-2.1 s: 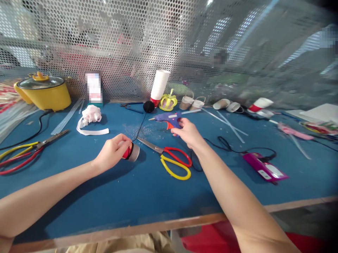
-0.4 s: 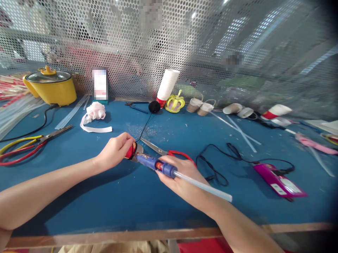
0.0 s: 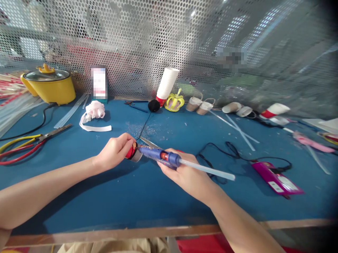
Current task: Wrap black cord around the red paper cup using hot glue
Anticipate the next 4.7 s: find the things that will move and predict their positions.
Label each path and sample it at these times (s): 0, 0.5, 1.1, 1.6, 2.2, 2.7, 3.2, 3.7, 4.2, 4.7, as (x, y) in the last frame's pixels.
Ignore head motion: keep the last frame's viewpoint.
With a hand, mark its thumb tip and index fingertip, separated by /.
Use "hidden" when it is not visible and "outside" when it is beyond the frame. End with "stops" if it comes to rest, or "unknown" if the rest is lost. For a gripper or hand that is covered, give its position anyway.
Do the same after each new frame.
blue hot glue gun: (161, 156) (162, 156) (162, 156) (162, 149) (162, 156) (159, 162) (162, 157) (159, 147) (175, 125) (175, 130)
right hand: (161, 161)/(162, 164) (161, 162)/(160, 163) (161, 161)/(163, 164) (161, 156)/(161, 160) (162, 161)/(164, 164) (162, 165)/(164, 170) (162, 162)/(163, 165) (160, 154)/(161, 159) (172, 129)/(175, 135) (144, 128)/(140, 139)

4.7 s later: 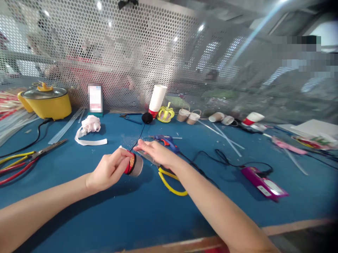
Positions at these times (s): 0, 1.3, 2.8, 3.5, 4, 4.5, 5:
red paper cup: (133, 164) (131, 168) (130, 169) (132, 163) (135, 173) (134, 173) (132, 166)
blue hot glue gun: (166, 141) (166, 141) (166, 141) (166, 141) (166, 141) (164, 140) (170, 132)
black cord: (140, 136) (141, 144) (137, 146) (142, 146) (135, 145) (139, 140) (139, 140)
left hand: (127, 159)/(131, 158) (128, 159)/(131, 157) (125, 161)/(130, 158) (131, 162)/(136, 151) (134, 169)/(139, 163) (134, 165)/(136, 164) (130, 161)/(132, 160)
right hand: (138, 140)/(134, 151) (137, 143)/(139, 150) (131, 149)/(137, 158) (136, 169)/(134, 155) (137, 136)/(128, 148) (167, 138)/(167, 139) (170, 143)/(169, 140)

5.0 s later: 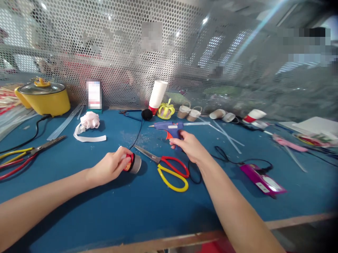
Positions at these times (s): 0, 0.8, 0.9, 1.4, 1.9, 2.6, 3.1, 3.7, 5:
blue hot glue gun: (170, 128) (157, 159) (157, 160) (156, 162) (157, 158) (158, 161) (157, 157) (157, 164) (155, 154)
right hand: (169, 139)/(168, 136) (158, 166)/(155, 166) (158, 166)/(156, 167) (158, 168)/(159, 172) (157, 164)/(155, 166) (159, 167)/(155, 169) (158, 165)/(156, 166) (159, 170)/(161, 175) (157, 162)/(159, 168)

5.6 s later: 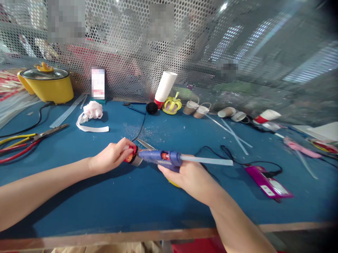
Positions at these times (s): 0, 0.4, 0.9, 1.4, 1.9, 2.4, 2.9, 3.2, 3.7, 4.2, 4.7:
red paper cup: (133, 155) (133, 155) (133, 155) (133, 154) (135, 154) (132, 153) (133, 159) (135, 162) stops
blue hot glue gun: (161, 158) (162, 155) (159, 147) (174, 127) (179, 136) stops
black cord: (140, 131) (140, 131) (140, 131) (140, 131) (140, 131) (145, 136) (144, 139) (143, 140) (142, 137) (139, 136) (138, 136)
left hand: (131, 149)/(134, 147) (131, 149)/(134, 147) (131, 150)/(134, 148) (130, 153)/(135, 150) (131, 155)/(137, 151) (129, 145)/(132, 140) (131, 152)/(134, 146) (129, 157)/(134, 150) (127, 161)/(134, 154) (128, 162)/(135, 157) (129, 163)/(135, 160)
right hand: (161, 165)/(160, 167) (161, 163)/(159, 164) (157, 155)/(160, 161) (171, 131)/(173, 137) (147, 129)/(147, 140) (145, 126)/(146, 133) (143, 127)/(146, 135) (141, 130)/(144, 139) (136, 137)/(140, 144) (130, 143)/(138, 149) (130, 144)/(139, 151)

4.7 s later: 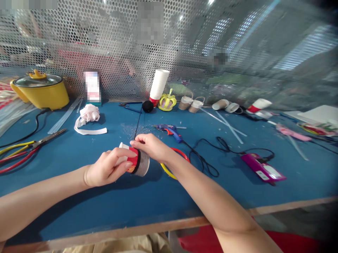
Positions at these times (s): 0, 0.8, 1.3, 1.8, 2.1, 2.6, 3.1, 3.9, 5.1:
red paper cup: (135, 160) (133, 149) (135, 159) (134, 158) (134, 153) stops
blue hot glue gun: (171, 131) (171, 131) (171, 131) (164, 129) (169, 129) (176, 127) (160, 148) (159, 155) (160, 153)
left hand: (129, 161)/(134, 157) (130, 149)/(132, 136) (134, 154)/(140, 148) (132, 152)/(135, 150) (132, 152)/(135, 147) (131, 148)/(133, 145) stops
right hand: (128, 143)/(138, 149) (140, 153)/(135, 141) (148, 133)/(133, 134) (165, 126)/(163, 128) (173, 136)/(174, 134) (170, 138)/(168, 135) (160, 155)/(158, 156) (161, 160)/(165, 164) (162, 158)/(162, 162)

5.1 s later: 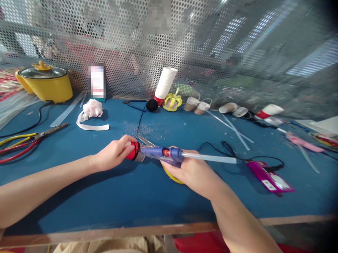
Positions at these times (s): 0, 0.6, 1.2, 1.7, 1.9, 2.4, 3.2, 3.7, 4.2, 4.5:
red paper cup: (134, 151) (135, 152) (134, 151) (134, 151) (135, 152) (135, 152) (138, 153) (135, 153) (137, 160) (138, 161)
blue hot glue gun: (163, 154) (164, 147) (164, 153) (164, 153) (163, 147) (166, 133) (174, 130) stops
black cord: (138, 129) (138, 129) (138, 129) (138, 129) (138, 129) (138, 129) (141, 131) (148, 136) (147, 138) (146, 139)
left hand: (133, 145)/(135, 143) (132, 151)/(136, 145) (133, 147)/(135, 143) (133, 147)/(136, 143) (133, 148)/(136, 144) (133, 151)/(137, 145) (134, 157)/(141, 150) (132, 145)/(136, 140) (135, 151)/(136, 148) (133, 156)/(135, 153)
right hand: (164, 159)/(164, 163) (164, 154)/(161, 156) (164, 159)/(166, 164) (164, 158)/(165, 162) (163, 153)/(161, 155) (162, 141)/(168, 145) (142, 129)/(140, 141) (147, 126)/(146, 133) (147, 126)/(147, 135) (144, 129)/(145, 139)

